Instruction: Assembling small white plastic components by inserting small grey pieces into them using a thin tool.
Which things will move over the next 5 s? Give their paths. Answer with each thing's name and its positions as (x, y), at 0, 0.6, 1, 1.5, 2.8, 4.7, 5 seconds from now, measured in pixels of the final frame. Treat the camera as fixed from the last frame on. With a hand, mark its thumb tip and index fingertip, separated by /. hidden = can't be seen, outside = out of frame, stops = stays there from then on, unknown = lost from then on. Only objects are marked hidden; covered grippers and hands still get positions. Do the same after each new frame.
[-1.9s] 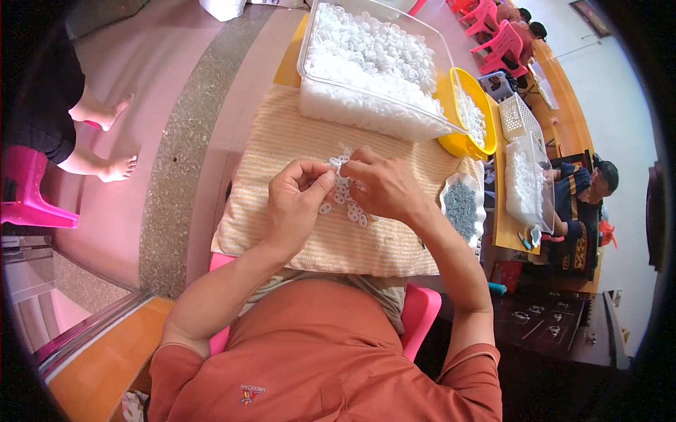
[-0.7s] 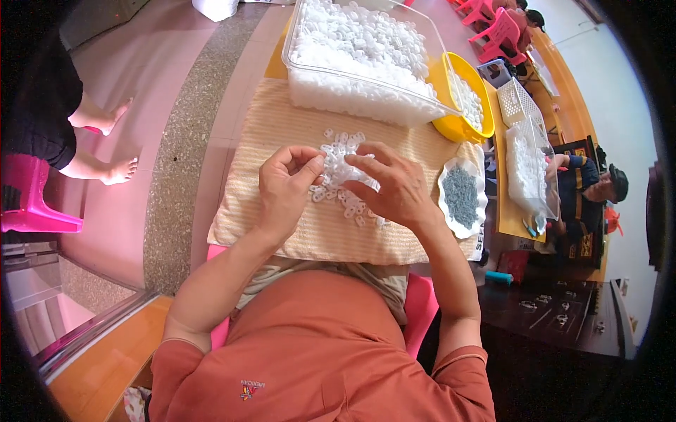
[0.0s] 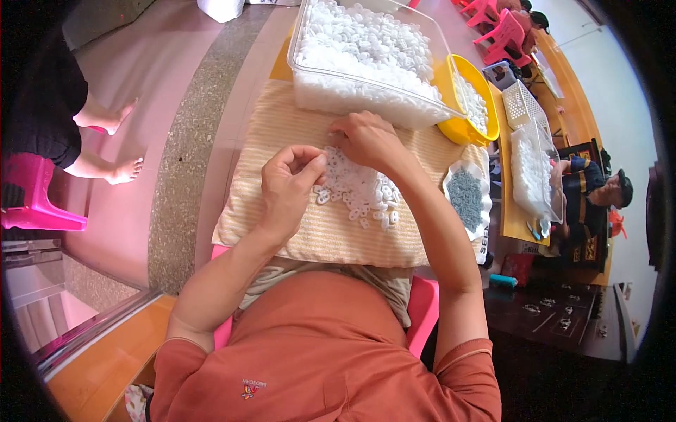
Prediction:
left hand: (322, 158)/(320, 155) (327, 162)/(326, 161) (336, 176)/(335, 172) (371, 222)/(370, 218) (369, 224)/(369, 221) (370, 234)/(373, 225) (370, 234)/(372, 226)
right hand: (339, 138)/(339, 133) (385, 167)/(387, 164) (391, 179)/(391, 170) (378, 217)/(370, 211) (391, 227)/(394, 224) (386, 234)/(384, 230) (384, 235)/(379, 231)

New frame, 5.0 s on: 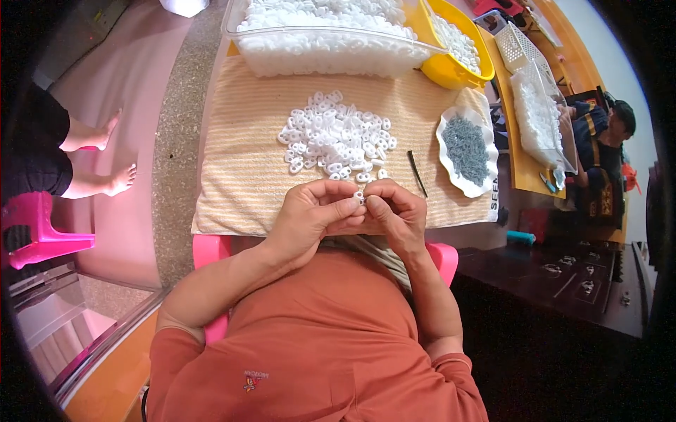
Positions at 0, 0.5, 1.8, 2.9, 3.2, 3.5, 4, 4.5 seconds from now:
right hand: (371, 200)/(365, 195) (369, 200)/(365, 197) (398, 182)/(398, 173) (373, 194)/(374, 184) (371, 195)/(368, 182) (379, 197)/(377, 187) (376, 198)/(374, 189) (376, 202)/(372, 183)

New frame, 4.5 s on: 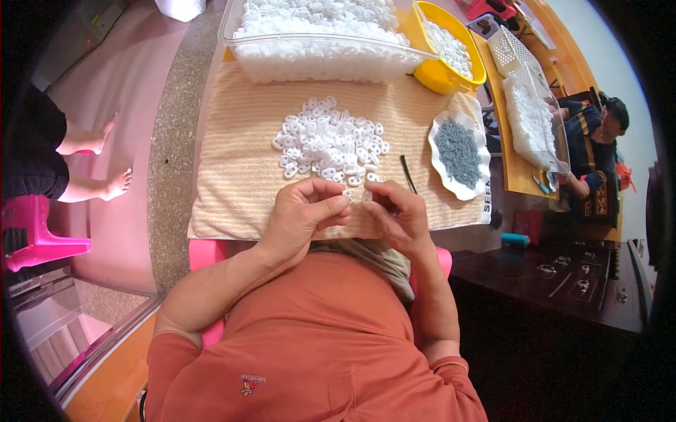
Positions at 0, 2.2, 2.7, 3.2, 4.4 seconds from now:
left hand: (340, 197)/(341, 191) (345, 202)/(345, 196) (345, 202)/(345, 196) (345, 202)/(346, 197) (346, 207)/(348, 203)
right hand: (369, 206)/(366, 188) (366, 208)/(362, 186) (365, 207)/(363, 187) (364, 210)/(362, 189) (358, 215)/(355, 195)

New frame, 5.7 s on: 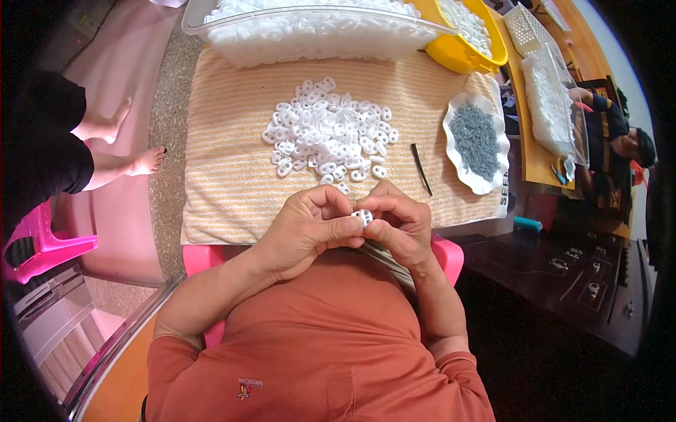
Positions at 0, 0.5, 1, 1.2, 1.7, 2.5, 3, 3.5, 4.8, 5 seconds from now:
small white plastic insert: (357, 216) (357, 220) (350, 220) (348, 219) (342, 219) (492, 103) hidden hidden hidden hidden
white oval plastic shell: (365, 217) (365, 220) (355, 222) (353, 222) (346, 222) (496, 100) hidden hidden hidden hidden
left hand: (354, 218)/(349, 211) (355, 223)/(348, 217) (350, 223)/(340, 216) (350, 225)/(340, 213) (342, 223)/(333, 211) (349, 212)/(344, 208) (351, 212)/(345, 209) (345, 194)/(340, 196) (341, 202)/(340, 192) (341, 198)/(338, 188)
right hand: (365, 224)/(360, 202) (361, 230)/(357, 209) (352, 239)/(348, 211) (349, 239)/(346, 214) (347, 238)/(345, 212) (482, 111)/(500, 92) (477, 55)/(482, 48) (397, 180)/(397, 169) (386, 198)/(388, 192) (383, 201)/(386, 194)

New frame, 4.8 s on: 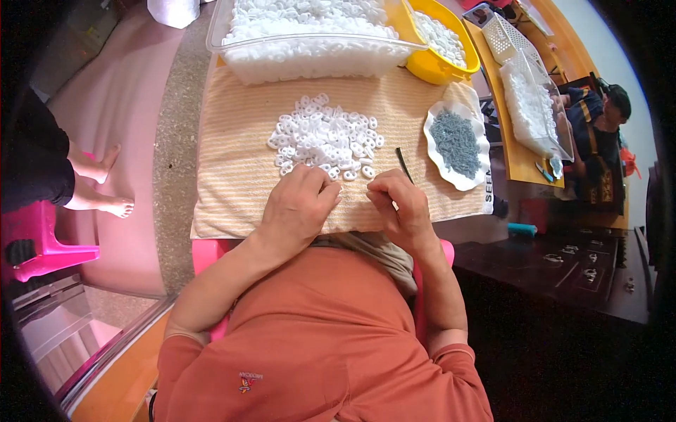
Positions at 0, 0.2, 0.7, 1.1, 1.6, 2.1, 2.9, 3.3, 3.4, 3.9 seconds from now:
small white plastic insert: hidden hidden hidden (336, 185) (348, 196) stops
left hand: (335, 200)/(334, 191) (336, 198)/(333, 189) (331, 178)/(327, 177) (330, 181)/(335, 177) (342, 199)/(346, 190) (346, 204)/(347, 197) (347, 206)/(348, 199) (345, 203)/(345, 199) (345, 203)/(346, 198) (341, 202)/(348, 192)
right hand: (375, 195)/(377, 189) (373, 198)/(375, 191) (377, 192)/(376, 190) (369, 199)/(365, 192) (365, 205)/(363, 208) (358, 207)/(358, 207) (361, 203)/(359, 202) (358, 206)/(354, 203) (359, 205)/(355, 202) (362, 202)/(357, 203)

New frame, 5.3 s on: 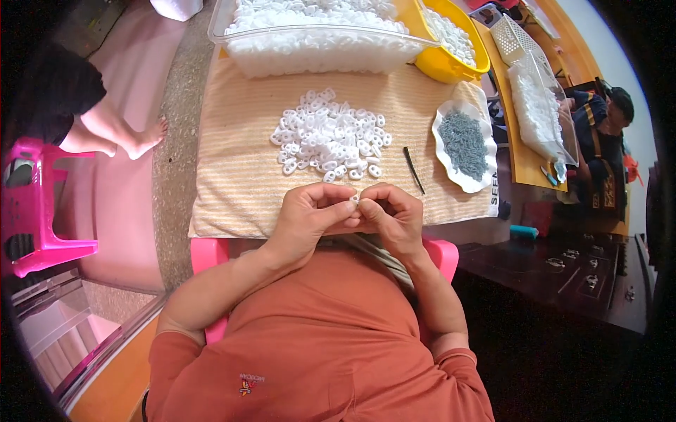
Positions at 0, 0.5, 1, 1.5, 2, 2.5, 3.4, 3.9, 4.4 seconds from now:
white oval plastic shell: (374, 171) (374, 171) (374, 171) (375, 170) (379, 174) (383, 178) (362, 196) (370, 194) (371, 196)
right hand: (364, 202)/(361, 201) (365, 202)/(361, 203) (364, 204)/(362, 203) (384, 181)/(383, 170) (387, 174)/(386, 164) (391, 179)/(389, 175) (366, 205)/(362, 187) (370, 202)/(368, 182) (373, 206)/(370, 186)

